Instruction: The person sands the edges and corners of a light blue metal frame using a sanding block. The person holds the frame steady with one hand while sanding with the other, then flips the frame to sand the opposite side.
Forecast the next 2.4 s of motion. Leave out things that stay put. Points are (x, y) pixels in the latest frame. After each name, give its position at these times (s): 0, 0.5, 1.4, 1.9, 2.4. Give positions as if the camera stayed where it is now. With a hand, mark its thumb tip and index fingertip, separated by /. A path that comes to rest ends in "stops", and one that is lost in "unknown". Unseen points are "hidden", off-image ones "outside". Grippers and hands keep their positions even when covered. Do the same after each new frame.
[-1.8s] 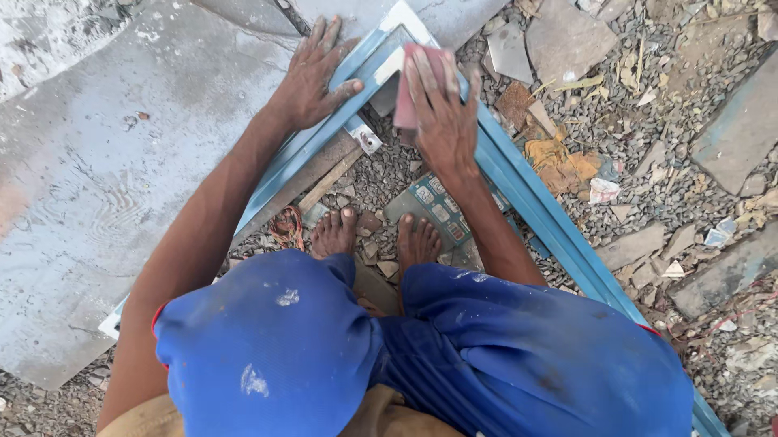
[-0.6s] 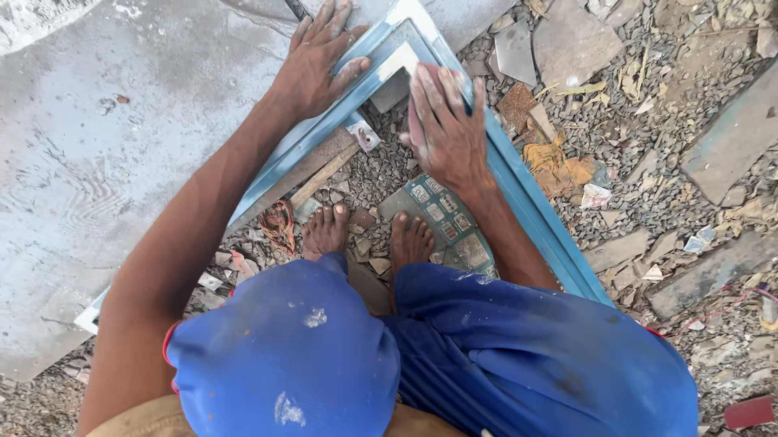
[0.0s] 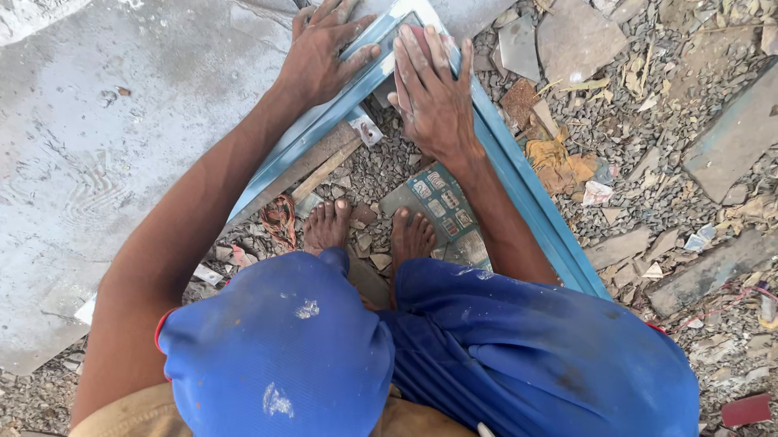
reddish sanding block: (419, 61) (450, 121) (445, 112) (415, 91) (374, 57)
left hand: (377, 53)/(372, 17) (377, 53)/(374, 18) (373, 45)/(372, 19) (362, 26)/(365, 17) (346, 13)/outside
right hand: (404, 108)/(412, 62) (424, 125)/(427, 81) (430, 126)/(437, 89) (406, 106)/(419, 61) (346, 101)/(367, 55)

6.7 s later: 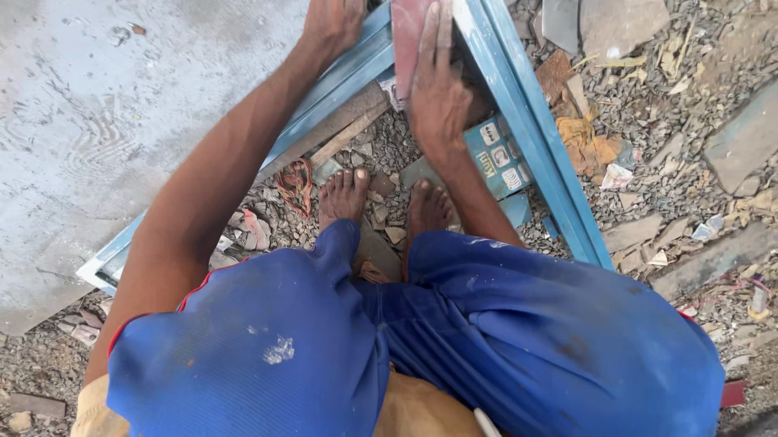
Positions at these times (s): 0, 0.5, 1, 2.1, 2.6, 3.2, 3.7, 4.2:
light blue metal frame: hidden (555, 177) hidden (564, 220) (555, 209) (530, 208) (537, 213) (548, 212)
reddish sanding block: (411, 42) (395, 58) (383, 60) (436, 217) (511, 248) (603, 286) (453, 36) (623, 374)
right hand: (415, 73)/(429, 27) (426, 52)/outside (424, 48)/outside (407, 185)/(418, 173) (455, 237)/(468, 230) (590, 260)/(625, 264) (418, 47)/(467, 3) (645, 364)/(654, 383)

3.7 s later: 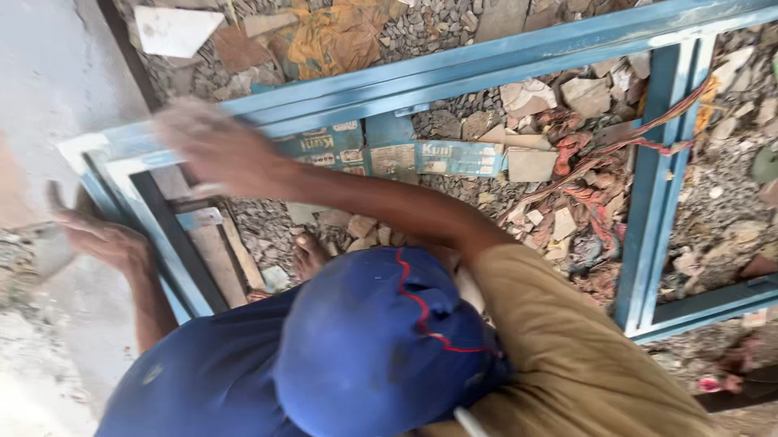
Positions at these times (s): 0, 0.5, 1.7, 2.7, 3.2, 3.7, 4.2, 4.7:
light blue metal frame: (432, 79) (435, 68) (410, 80) (442, 92) (567, 299) outside outside outside
reddish sanding block: (188, 134) (765, 38) (172, 321) outside outside outside outside outside
left hand: (63, 211)/(27, 158) (91, 156)/(35, 146) (163, 308)/(137, 303) outside outside outside outside outside
right hand: (192, 167)/(154, 119) outside (435, 108)/(428, 17) (457, 143)/(455, 63) (502, 382)/(511, 238) outside outside outside

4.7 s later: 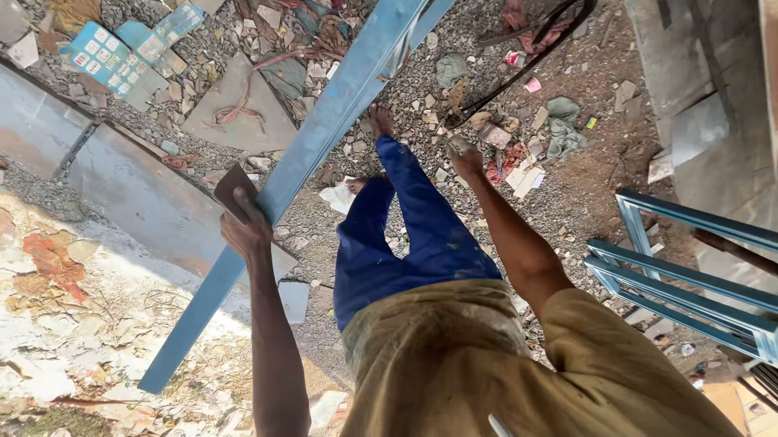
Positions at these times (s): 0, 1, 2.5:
light blue metal frame: (304, 152) (211, 123) (447, 108)
reddish sanding block: (237, 192) (104, 248) (356, 265)
small folded sandpaper piece: (458, 146) (376, 98) hidden
left hand: (237, 186)/(245, 203) (108, 240)/(98, 240) (336, 264)/(346, 247)
right hand: (443, 148)/(449, 134) (387, 85)/(385, 91) outside

